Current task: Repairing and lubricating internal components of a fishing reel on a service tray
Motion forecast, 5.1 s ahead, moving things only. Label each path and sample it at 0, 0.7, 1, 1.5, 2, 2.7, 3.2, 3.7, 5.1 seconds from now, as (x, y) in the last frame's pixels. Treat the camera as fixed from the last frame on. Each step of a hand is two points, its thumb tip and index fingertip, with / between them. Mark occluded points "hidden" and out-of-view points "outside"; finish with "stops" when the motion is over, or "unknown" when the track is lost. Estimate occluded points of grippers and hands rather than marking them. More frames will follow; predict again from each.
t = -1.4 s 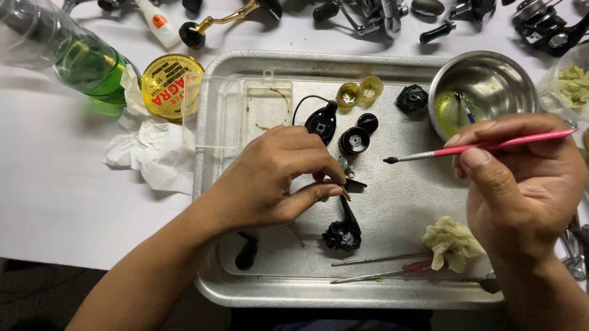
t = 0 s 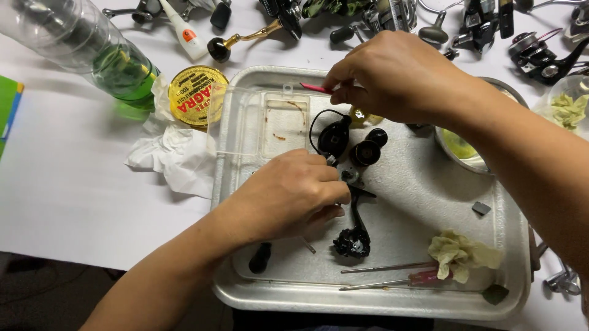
red-handled small brush: (318, 89) (309, 101) (312, 101) (343, 101) stops
crumpled white tissue: (174, 158) (174, 158) (174, 158) (174, 158) (184, 160) (132, 215) (363, 283) (428, 320) (409, 320)
left hand: (343, 209)/(330, 201) (357, 215)/(342, 202) (360, 214)/(342, 200) (343, 184)/(338, 133) (195, 168)/(175, 154) (82, 214)/(105, 153) (371, 227)/(416, 219) (461, 299)/(481, 265) (433, 315)/(432, 305)
right hand: (340, 95)/(327, 88) (334, 101)/(319, 102) (333, 100)/(319, 93) (341, 85)/(334, 62) (503, 109)/(504, 94) (488, 253)/(494, 218) outside/(358, 240) (450, 330)/(426, 316) outside

